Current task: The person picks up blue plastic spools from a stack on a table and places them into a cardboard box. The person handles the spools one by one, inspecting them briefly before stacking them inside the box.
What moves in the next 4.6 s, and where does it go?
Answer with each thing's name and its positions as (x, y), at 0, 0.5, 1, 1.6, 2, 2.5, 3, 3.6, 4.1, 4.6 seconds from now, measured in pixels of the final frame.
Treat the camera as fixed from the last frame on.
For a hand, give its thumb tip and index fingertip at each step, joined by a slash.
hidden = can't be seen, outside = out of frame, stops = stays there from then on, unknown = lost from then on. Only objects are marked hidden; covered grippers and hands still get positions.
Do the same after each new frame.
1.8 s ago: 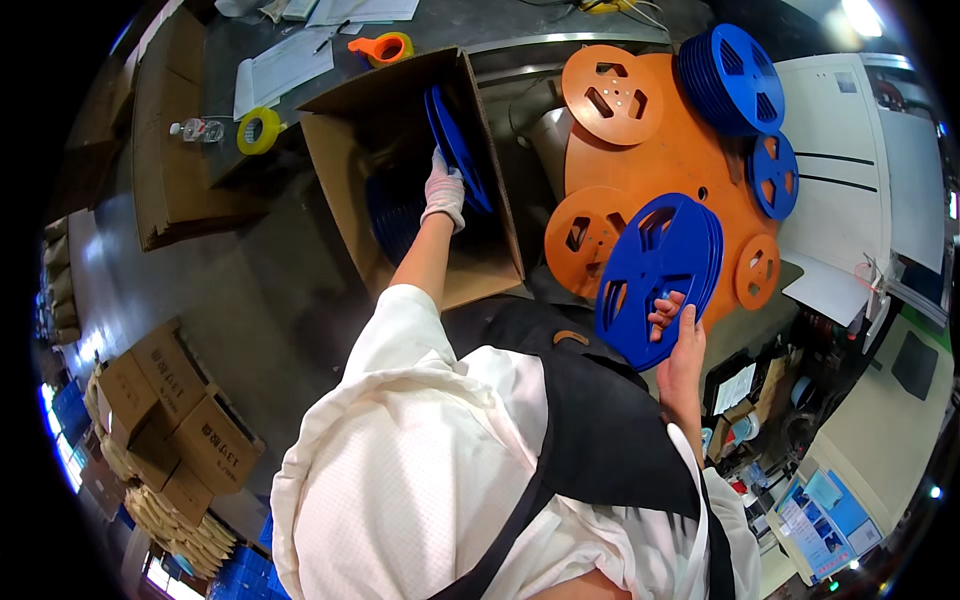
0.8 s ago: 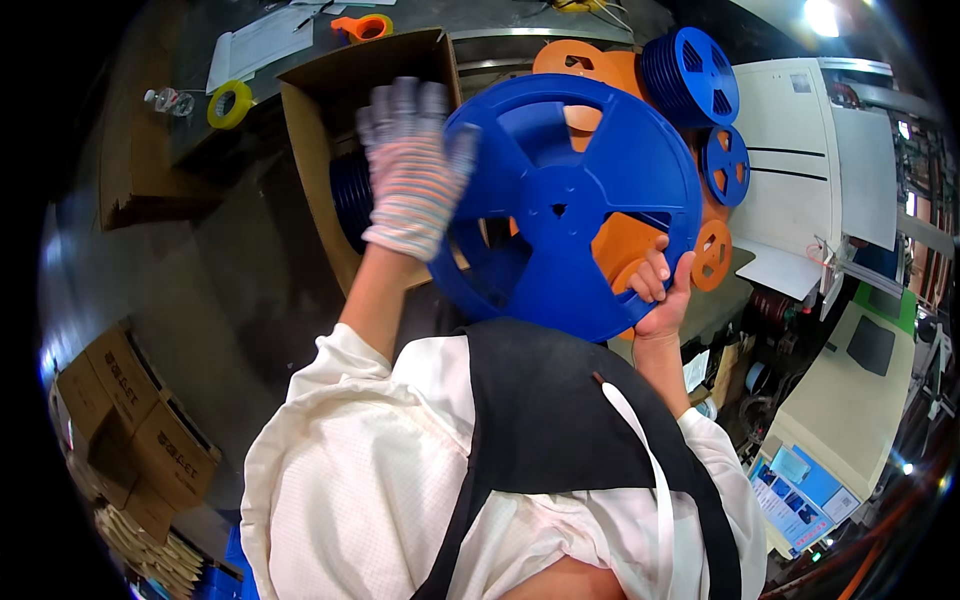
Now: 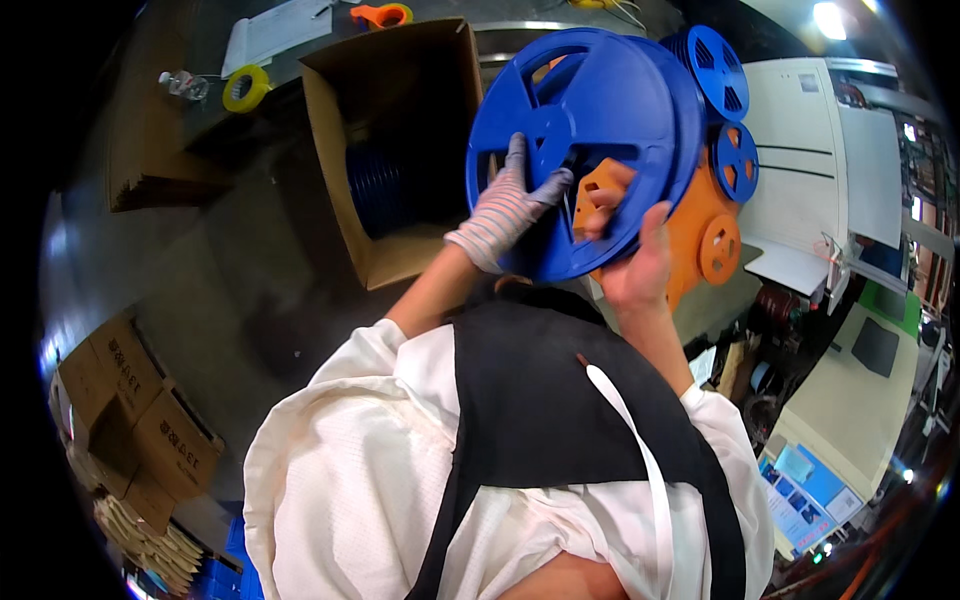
blue plastic spool: (561, 145) (412, 151) (459, 150) (495, 189) (539, 208) (522, 216) (513, 154) (416, 132) (444, 120) hidden
blue plastic spool: (638, 150) (645, 183) (604, 160) (610, 183) (633, 205) (613, 198) (610, 191) (629, 226) (639, 232) (598, 180)
left hand: (562, 184)/(515, 140) (372, 198)/(461, 171) (405, 190)/(501, 167) (342, 106)/(374, 106) (381, 200)/(389, 196) (389, 165)/(398, 161) (402, 215)/(415, 192) (405, 159)/(402, 148) (446, 140)/(423, 125) (598, 170)/(584, 115)
right hand: (672, 208)/(614, 171) (660, 203)/(643, 185) (622, 193)/(619, 154) (629, 216)/(630, 187) (654, 249)/(662, 222) (645, 236)/(627, 225) (630, 188)/(625, 175) (655, 244)/(640, 239) (670, 256)/(654, 250) (701, 248)/(677, 248)

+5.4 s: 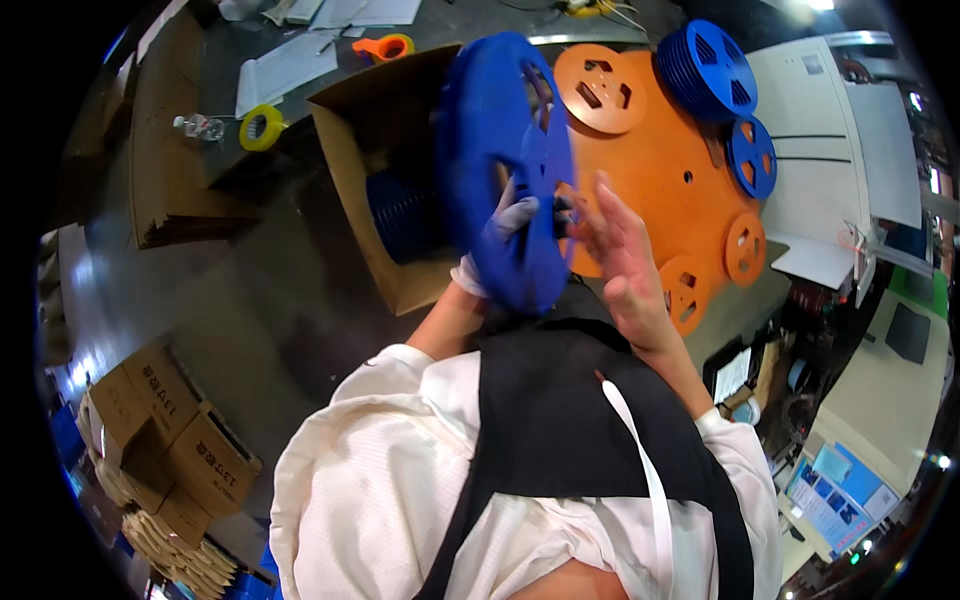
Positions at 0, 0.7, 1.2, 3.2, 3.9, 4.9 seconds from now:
blue plastic spool: (510, 169) (517, 188) (526, 182) hidden hidden (444, 121)
left hand: (535, 204)/(548, 171) (478, 216)/(555, 216) (490, 203)/(561, 202) (408, 262)/(417, 270) (436, 157)/(432, 155) (439, 132)/(430, 123)
right hand: (611, 281)/(603, 185) (677, 226)/(648, 208) (650, 224)/(627, 220) (608, 265)/(601, 264) (645, 229)/(639, 229) (619, 222)/(612, 223)

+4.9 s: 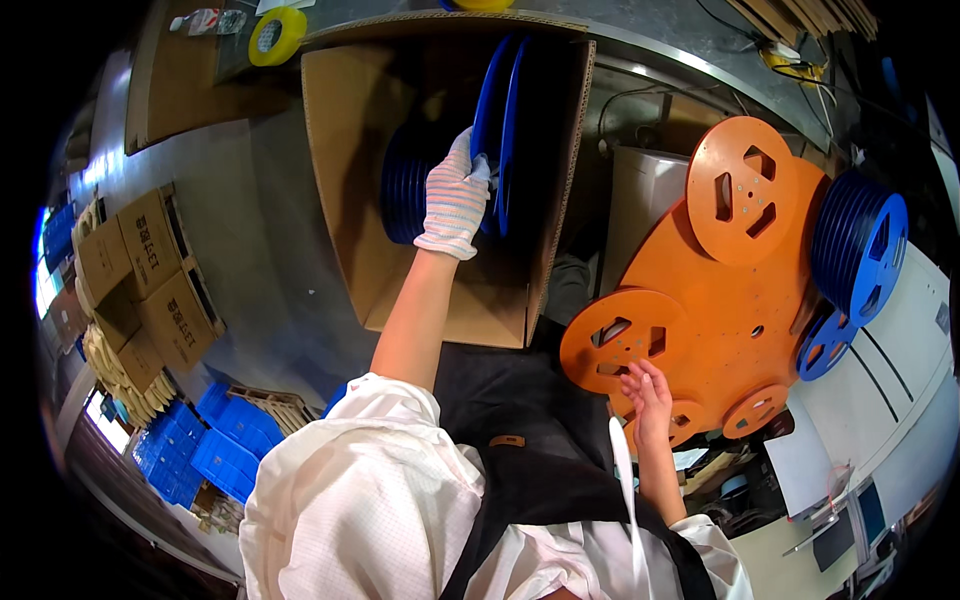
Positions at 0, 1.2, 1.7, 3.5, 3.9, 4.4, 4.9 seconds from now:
stack of blue plastic spools: (861, 247) (871, 253) (844, 261) (539, 434) (557, 444) (592, 471) (561, 459)
left hand: (480, 156)/(476, 132) (452, 361)/(448, 345) (443, 347)/(445, 333) (446, 361)/(487, 338) (462, 401)/(466, 354) (379, 317)/(382, 276) (434, 429)/(415, 370)
right hand: (646, 374)/(641, 361) (824, 187)/(824, 191) (786, 247)/(791, 233) (469, 525)/(491, 490) (486, 525)/(517, 493) outside/(607, 590) outside

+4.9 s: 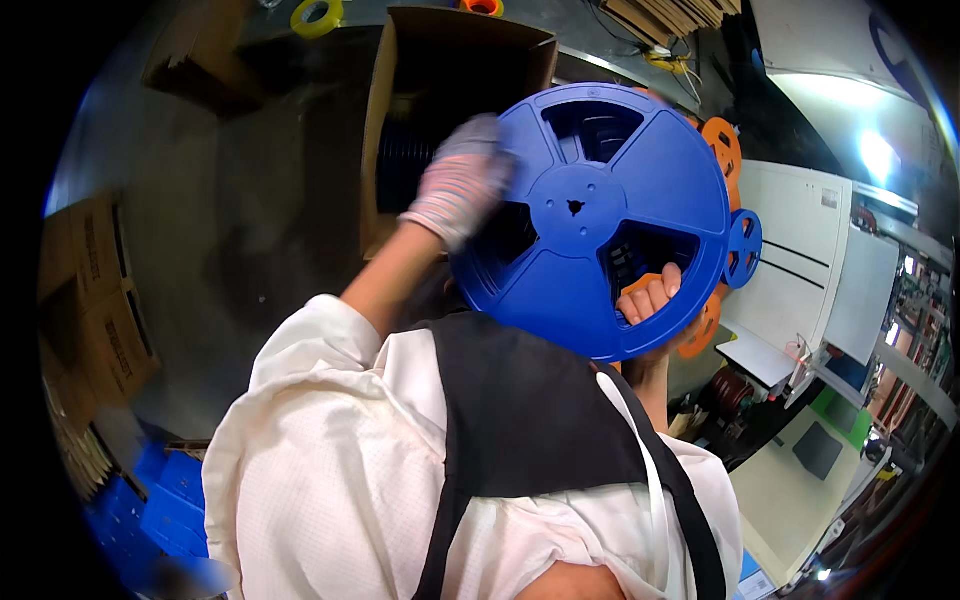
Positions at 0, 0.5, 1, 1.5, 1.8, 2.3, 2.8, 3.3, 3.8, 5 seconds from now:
stack of blue plastic spools: (593, 220) (604, 222) (623, 265) (623, 263) (637, 271) (645, 272) (645, 227) (634, 233) (644, 246) (652, 249)
blue plastic spool: (576, 207) (596, 194) (471, 137) (427, 131) (451, 107) (464, 110) hidden hidden hidden hidden
blue plastic spool: hidden hidden (611, 247) (615, 248) (629, 255) (639, 254) (646, 219) (629, 207) (547, 135) (458, 107)
left hand: (520, 177)/(511, 135) (479, 257)/(506, 234) (399, 228)/(405, 208) (407, 188)/(409, 176) (447, 141)/(442, 136) (461, 144)/(452, 135) (503, 195)/(533, 174) (505, 217)/(524, 210) (460, 213)/(460, 192) (457, 144)/(448, 127)
right hand: (708, 307)/(676, 295) (720, 270)/(687, 244) (700, 294)/(678, 276) (693, 306)/(675, 288) (695, 314)/(679, 297) (695, 316)/(680, 300) (725, 323)/(707, 303) (735, 299)/(708, 273) (712, 281)/(693, 266) (703, 292)/(690, 278)

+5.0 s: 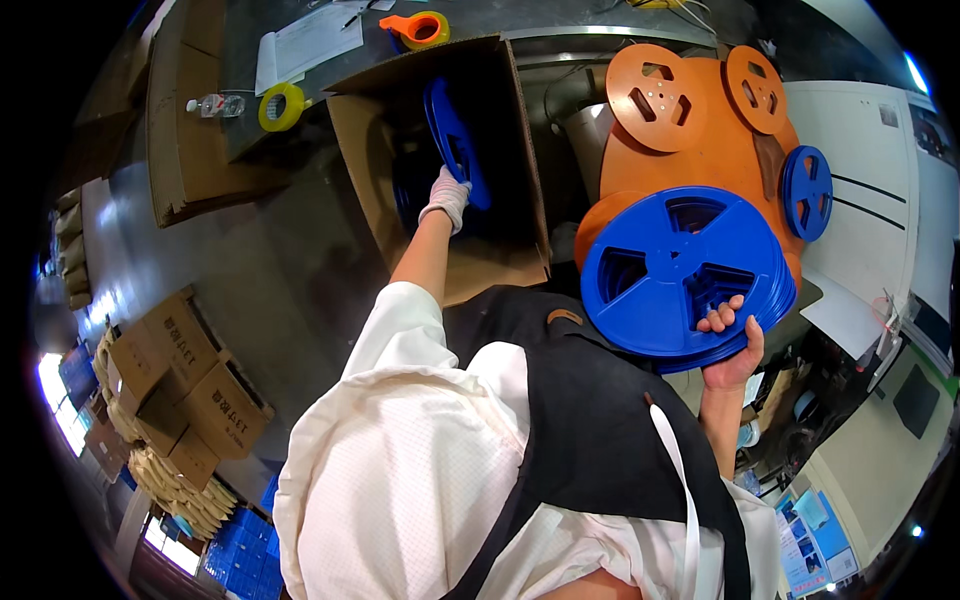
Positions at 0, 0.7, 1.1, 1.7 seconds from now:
stack of blue plastic spools: (687, 274) (660, 271) (679, 304) (678, 285)
blue plastic spool: (674, 256) (654, 258) (554, 199) (483, 184)
left hand: (469, 183)/(455, 166) (537, 279)/(554, 273) (492, 309)/(491, 296) (458, 272)/(454, 263)
right hand: (751, 320)/(736, 302) (780, 373)/(759, 353) (768, 330)/(738, 294) (758, 324)/(737, 294)

